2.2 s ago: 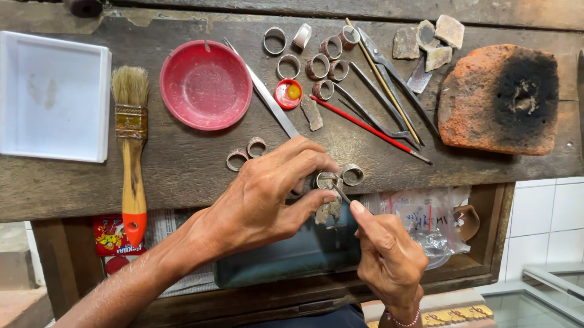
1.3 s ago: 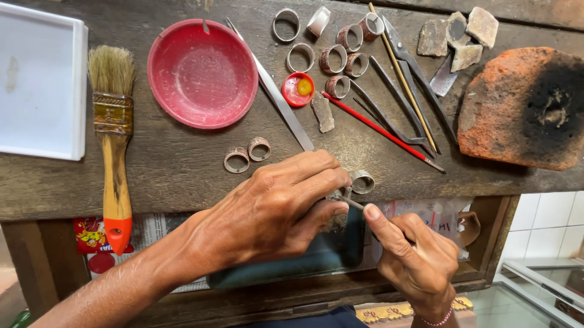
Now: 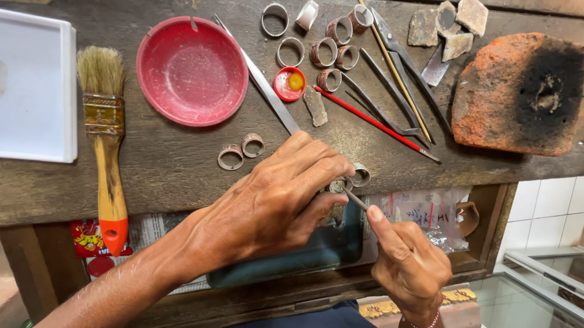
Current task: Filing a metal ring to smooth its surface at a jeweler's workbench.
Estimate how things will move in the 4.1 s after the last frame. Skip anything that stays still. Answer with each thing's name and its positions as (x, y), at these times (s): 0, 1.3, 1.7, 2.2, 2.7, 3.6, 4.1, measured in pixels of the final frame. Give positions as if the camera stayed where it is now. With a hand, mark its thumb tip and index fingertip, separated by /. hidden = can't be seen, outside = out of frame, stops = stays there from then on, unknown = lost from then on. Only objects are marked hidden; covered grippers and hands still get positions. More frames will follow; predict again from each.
slim metal hand file: (366, 208) (355, 191) (360, 197) (356, 196) (366, 205) stops
right hand: (390, 223)/(374, 212) (378, 204)/(359, 191) (392, 214)/(368, 199) (387, 214)/(363, 199) (385, 220)/(375, 210) (384, 231)/(369, 212) (382, 231)/(373, 212)

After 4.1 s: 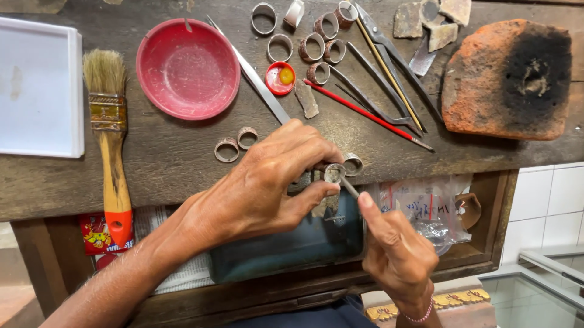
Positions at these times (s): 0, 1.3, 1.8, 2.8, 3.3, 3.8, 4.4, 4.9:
slim metal hand file: (357, 195) (348, 174) (346, 175) (361, 196) (359, 196) (358, 192) (347, 177) (347, 175)
right hand: (376, 219)/(366, 200) (372, 192)/(354, 177) (369, 194)/(353, 179) (389, 212)/(369, 200) (387, 208)/(368, 199) (386, 205)/(366, 195) (373, 188)/(352, 178) (372, 188)/(354, 177)

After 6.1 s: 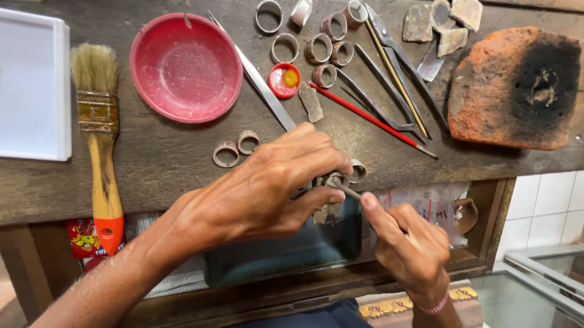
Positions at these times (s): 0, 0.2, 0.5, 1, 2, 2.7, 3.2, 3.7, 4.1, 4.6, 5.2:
silver band ring: (337, 181) (338, 183) (336, 183) (341, 191) (349, 202) (349, 202) (348, 199) (350, 202) (345, 206) (343, 188) (335, 184)
slim metal hand file: (360, 198) (349, 175) (358, 194) (388, 201) (391, 214) (389, 215) (377, 207) (375, 206) (371, 210) (394, 189) (364, 201)
left hand: (344, 197)/(343, 176) (342, 193)/(348, 177) (344, 197)/(344, 176) (350, 212)/(352, 178) (351, 229)/(366, 195) (349, 223)/(366, 193) (343, 222)/(359, 186) (344, 227)/(363, 187) (347, 238)/(361, 198) (346, 207)/(357, 175) (345, 199)/(347, 169)
right hand: (391, 209)/(370, 199) (371, 190)/(355, 177) (390, 206)/(366, 195) (394, 211)/(390, 188) (365, 208)/(373, 200) (363, 211)/(374, 201) (357, 207)/(371, 193) (356, 209)/(370, 194) (353, 219)/(363, 198) (397, 205)/(390, 181) (379, 225)/(376, 207)

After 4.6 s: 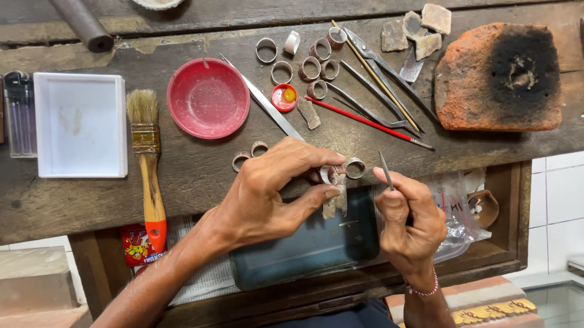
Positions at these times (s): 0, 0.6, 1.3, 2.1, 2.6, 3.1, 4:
slim metal hand file: (389, 179) (365, 193) (352, 191) (355, 193) (352, 188) (346, 184) (345, 184)
left hand: (338, 192)/(342, 163) (338, 186)/(337, 160) (332, 179)/(331, 170) (333, 180)/(333, 167) (333, 180)/(334, 166) (333, 183)/(333, 171) (334, 185)/(332, 171)
right hand: (392, 192)/(385, 172) (381, 214)/(375, 196) (380, 200)/(357, 190) (377, 200)/(361, 192) (380, 198)/(359, 188) (381, 195)/(351, 186) (384, 198)/(350, 185)

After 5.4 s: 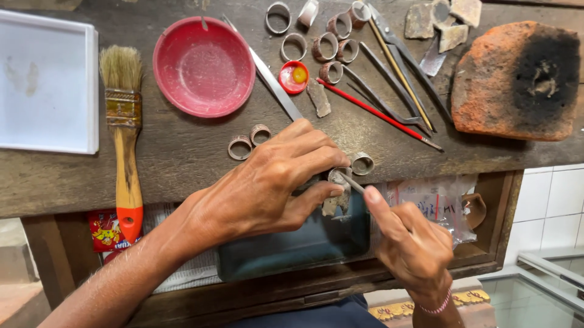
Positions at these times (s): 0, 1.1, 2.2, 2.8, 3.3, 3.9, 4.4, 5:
slim metal hand file: (363, 190) (362, 192) (354, 173) (369, 191) (369, 196) (363, 190) (358, 181) (357, 177)
right hand: (400, 206)/(374, 195) (392, 207)/(372, 195) (380, 190)/(359, 176) (415, 207)/(377, 194) (408, 209)/(379, 198) (405, 207)/(373, 192) (403, 198)/(366, 182) (396, 195)/(364, 179)

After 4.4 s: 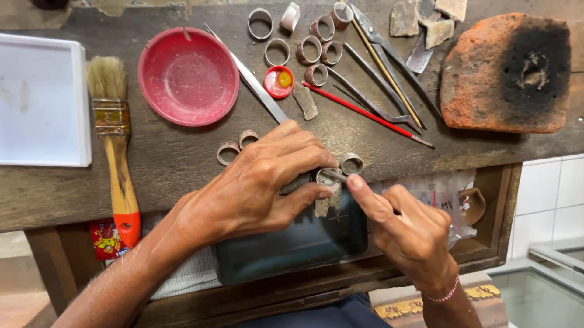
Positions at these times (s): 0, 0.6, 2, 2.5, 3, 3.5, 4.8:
silver band ring: (328, 179) (328, 179) (326, 179) (327, 180) (325, 180) (326, 179) (334, 252)
slim metal hand file: (348, 179) (346, 176) (345, 180) (349, 187) (360, 193) (355, 195) (358, 242)
left hand: (335, 190)/(333, 170) (335, 192)/(332, 171) (333, 194)/(329, 172) (333, 191)/(327, 172) (332, 192)/(327, 173) (331, 190)/(328, 173) (336, 278)/(343, 248)
right hand: (394, 194)/(355, 180) (385, 191)/(352, 177) (388, 199)/(352, 182) (396, 206)/(357, 190) (402, 209)/(369, 197) (399, 209)/(363, 197) (349, 248)/(352, 237)

